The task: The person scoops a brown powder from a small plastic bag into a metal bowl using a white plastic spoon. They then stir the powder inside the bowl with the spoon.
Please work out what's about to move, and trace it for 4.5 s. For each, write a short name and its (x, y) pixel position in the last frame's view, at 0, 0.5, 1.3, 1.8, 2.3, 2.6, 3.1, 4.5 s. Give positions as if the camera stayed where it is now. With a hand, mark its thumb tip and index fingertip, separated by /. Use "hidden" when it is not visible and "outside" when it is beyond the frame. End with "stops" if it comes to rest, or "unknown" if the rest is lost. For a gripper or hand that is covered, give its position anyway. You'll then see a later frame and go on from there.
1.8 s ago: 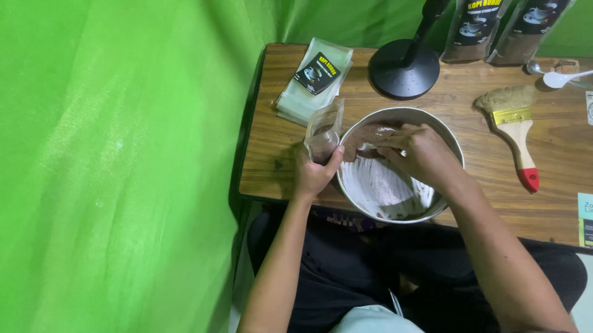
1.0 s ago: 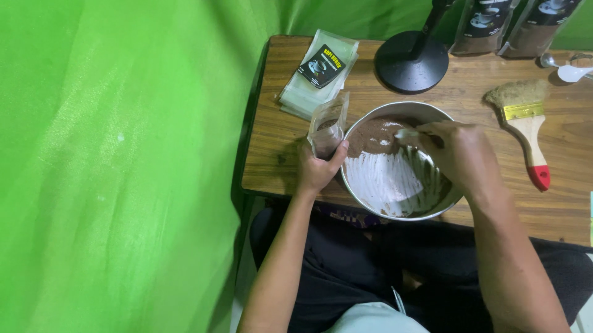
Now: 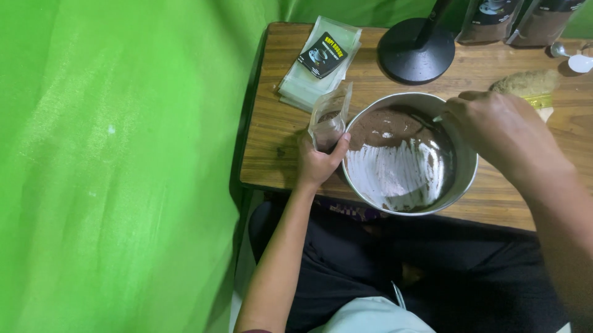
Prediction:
small white plastic spoon: (440, 117) (438, 123) (436, 131) (400, 130) (410, 127) (423, 135) (426, 135) (414, 116)
right hand: (448, 118)/(462, 123) (434, 121)/(434, 126) (446, 112)/(464, 133) (420, 119)/(429, 131) (424, 111)/(430, 119) (454, 133)/(453, 142) (452, 130)/(459, 152) (440, 116)/(451, 127)

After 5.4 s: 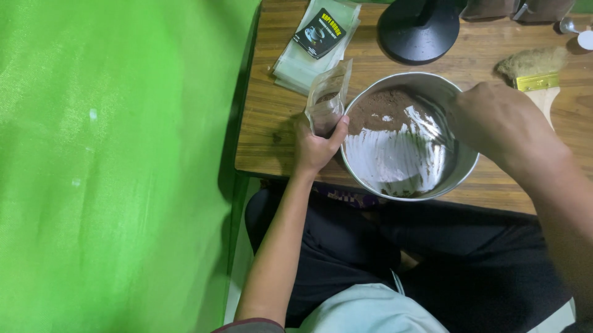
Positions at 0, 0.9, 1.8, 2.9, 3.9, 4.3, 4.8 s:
small clear plastic bag with brown powder: (327, 102) (327, 102) (326, 104) (327, 110) (332, 109) (334, 107) (338, 106)
small white plastic spoon: hidden (429, 113) (420, 111) (418, 102) (415, 105) (416, 102) (420, 89)
left hand: (345, 119)/(331, 108) (346, 121)/(326, 108) (345, 121)/(331, 110) (354, 115)/(340, 112) (310, 138)/(336, 93) (322, 128)/(336, 88) (326, 135)/(337, 93)
right hand: (479, 112)/(485, 135) (456, 114)/(447, 129) (429, 121)/(439, 117) (425, 115)/(429, 108) (414, 116)/(411, 102) (415, 106)/(414, 99) (427, 92)/(424, 84)

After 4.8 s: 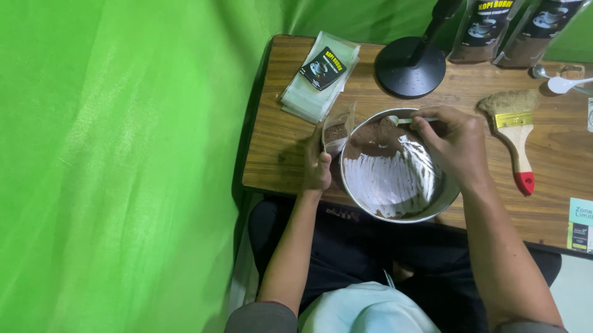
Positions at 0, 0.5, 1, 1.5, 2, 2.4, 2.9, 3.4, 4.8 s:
small white plastic spoon: (408, 120) (374, 108) (398, 108) (405, 130) (401, 128) (404, 125) (398, 129) stops
left hand: (326, 157)/(337, 120) (327, 151)/(335, 120) (324, 159)/(341, 125) (349, 147)/(342, 125) stops
right hand: (414, 123)/(412, 116) (382, 108)/(381, 104) (414, 111)/(408, 107) (413, 135)/(410, 127) (410, 141)/(405, 136) (410, 136)/(404, 127) (406, 139)/(401, 132) stops

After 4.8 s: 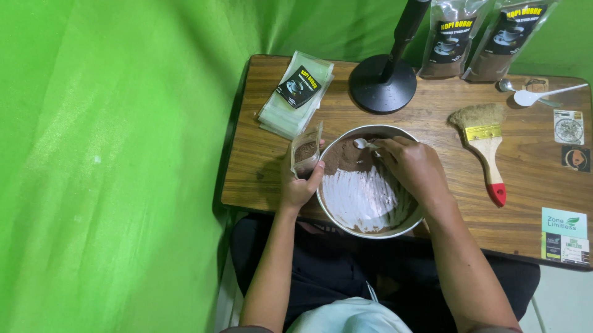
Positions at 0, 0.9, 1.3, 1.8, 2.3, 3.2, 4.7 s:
small white plastic spoon: (371, 144) (368, 144) (357, 127) (320, 143) (372, 140) (369, 137) (382, 147)
left hand: (323, 162)/(318, 144) (323, 164)/(317, 144) (319, 163)/(311, 147) (316, 166)/(312, 147) (320, 165)/(311, 147) (320, 164)/(313, 148) (323, 160)/(303, 140)
right hand: (381, 153)/(376, 148) (380, 151)/(373, 143) (373, 134)/(371, 125) (339, 150)/(328, 139) (384, 148)/(382, 144) (381, 142)/(374, 131) (394, 150)/(387, 146)

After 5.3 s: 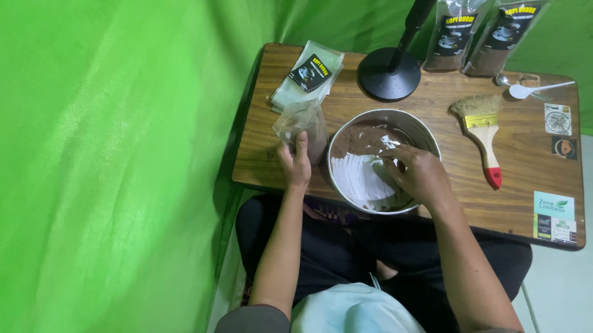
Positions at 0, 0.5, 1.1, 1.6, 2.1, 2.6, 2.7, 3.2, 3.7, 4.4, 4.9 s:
small clear plastic bag with brown powder: (304, 130) (310, 126) (293, 145) (303, 136) (290, 144) (280, 144) (287, 144) stops
left hand: (303, 132)/(307, 137) (331, 137)/(320, 131) (316, 152)/(303, 148) (315, 152)/(292, 134) (310, 145)/(291, 127) (311, 149)/(295, 143) (312, 150)/(295, 142) (315, 149)/(303, 143) (314, 149)/(307, 151) (316, 150)/(306, 145) (316, 151)/(305, 146)

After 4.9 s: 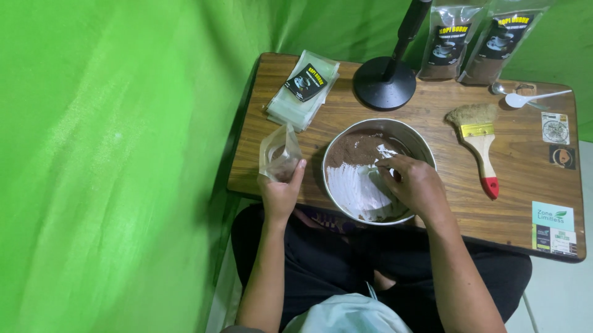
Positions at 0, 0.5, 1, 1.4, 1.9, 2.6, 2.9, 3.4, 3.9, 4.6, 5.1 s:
small clear plastic bag with brown powder: (281, 154) (290, 155) (287, 154) (284, 155) (288, 161) (308, 145) (305, 147) (305, 147) (308, 145) stops
small white plastic spoon: (378, 167) (378, 166) (377, 166) (378, 166) (377, 166) (377, 165) (378, 163) (379, 163) (376, 162) (372, 162) (365, 166)
left hand: (309, 162)/(299, 156) (309, 164)/(293, 153) (306, 162)/(287, 149) (307, 161)/(301, 161) (313, 167)/(305, 167) (325, 150)/(308, 140) stops

